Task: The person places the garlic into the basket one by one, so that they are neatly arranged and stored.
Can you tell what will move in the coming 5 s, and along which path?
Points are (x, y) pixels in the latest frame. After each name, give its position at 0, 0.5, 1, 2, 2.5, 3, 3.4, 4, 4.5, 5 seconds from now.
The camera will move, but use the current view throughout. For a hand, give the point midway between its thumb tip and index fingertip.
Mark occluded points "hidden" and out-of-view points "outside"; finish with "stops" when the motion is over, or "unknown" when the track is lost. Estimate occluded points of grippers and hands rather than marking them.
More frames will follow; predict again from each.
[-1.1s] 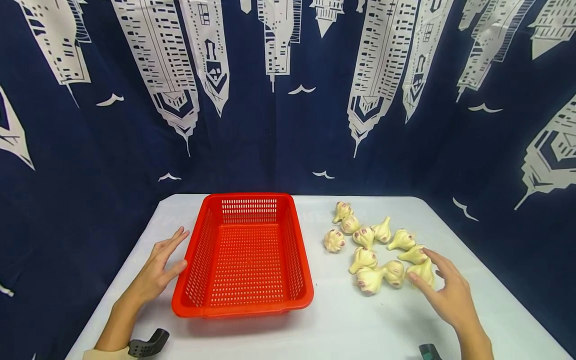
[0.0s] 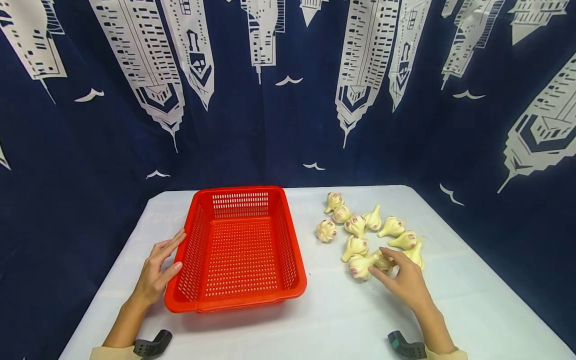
white garlic bulb: (360, 267) (360, 267) (360, 269) (359, 270) (360, 268) (357, 252) (347, 239) (329, 219) (313, 209) (288, 199)
right hand: (381, 258) (374, 258) (373, 263) (368, 275) (368, 271) (366, 253) (356, 239) (337, 222) (321, 211) (295, 201)

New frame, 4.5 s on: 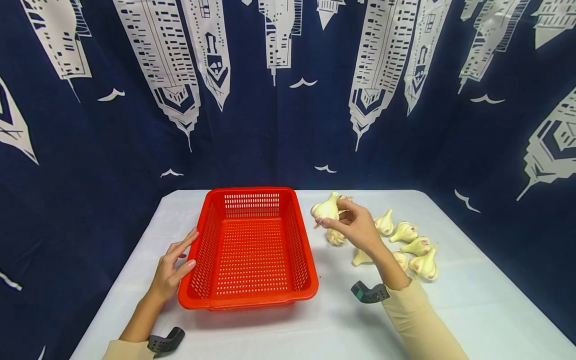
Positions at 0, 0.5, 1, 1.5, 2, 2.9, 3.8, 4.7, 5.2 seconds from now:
white garlic bulb: (326, 211) (301, 201) (277, 191) (252, 192) (238, 201) (229, 218) stops
right hand: (334, 213) (308, 203) (284, 193) (258, 195) (244, 203) (237, 218) (238, 214) (250, 199) (264, 201)

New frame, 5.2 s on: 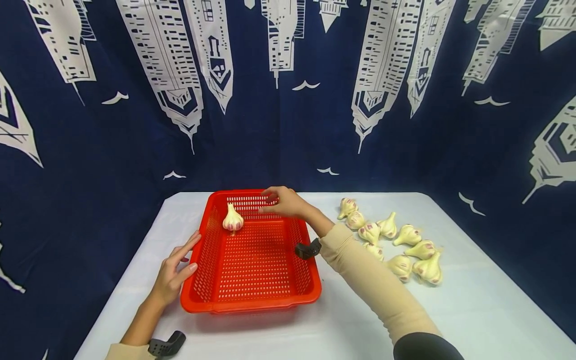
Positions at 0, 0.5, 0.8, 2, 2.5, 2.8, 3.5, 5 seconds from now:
white garlic bulb: (338, 237) (338, 237) (338, 237) (338, 237) (338, 237) (338, 237) (339, 237) (338, 224)
right hand: (266, 204) (283, 207) (297, 208) (338, 218) (344, 224) (346, 231) (348, 237) (341, 228)

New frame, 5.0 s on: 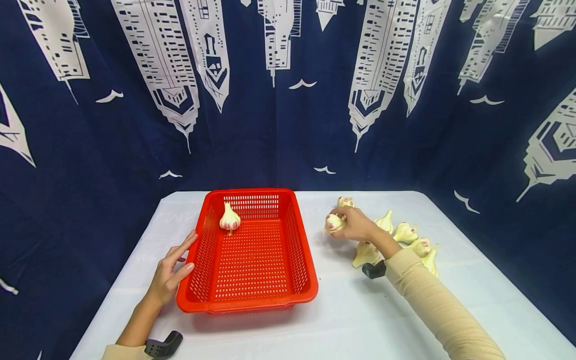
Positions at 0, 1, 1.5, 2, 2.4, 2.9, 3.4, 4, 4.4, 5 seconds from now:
white garlic bulb: (335, 223) (326, 213) (319, 207) (310, 202) (300, 199) (284, 195) (268, 195) (256, 201) (249, 206) (249, 217)
right hand: (338, 226) (328, 217) (323, 209) (312, 203) (304, 201) (287, 198) (271, 197) (260, 199) (252, 203) (254, 213)

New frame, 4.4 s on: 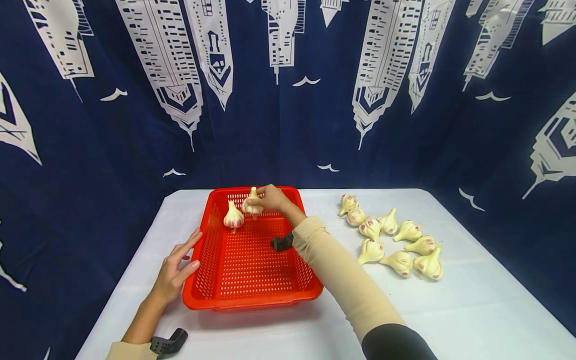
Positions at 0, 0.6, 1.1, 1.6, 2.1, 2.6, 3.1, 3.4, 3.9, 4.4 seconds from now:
white garlic bulb: (253, 204) (253, 215) (254, 219) (255, 218) (257, 217) (261, 218) stops
right hand: (256, 201) (258, 211) (260, 217) (263, 218) (267, 214) (268, 205) (275, 200) (282, 197) (300, 201) (313, 204)

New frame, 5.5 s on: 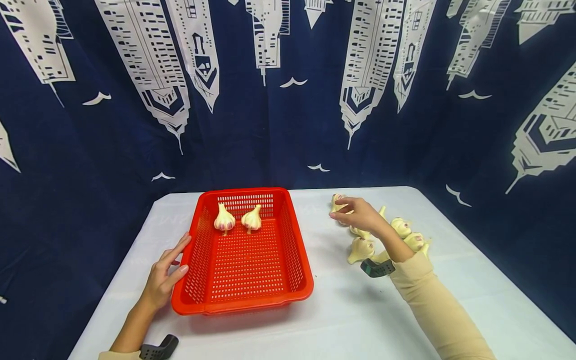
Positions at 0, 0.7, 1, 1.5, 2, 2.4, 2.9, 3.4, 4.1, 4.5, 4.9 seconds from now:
white garlic bulb: (361, 249) (361, 249) (361, 249) (361, 249) (361, 249) (360, 247) (361, 237) (352, 226) (339, 218) (328, 212) (309, 205)
right hand: (340, 210) (359, 221) (366, 231) (366, 242) (366, 246) (368, 246) (364, 236) (357, 224) (344, 217) (334, 211) (314, 202)

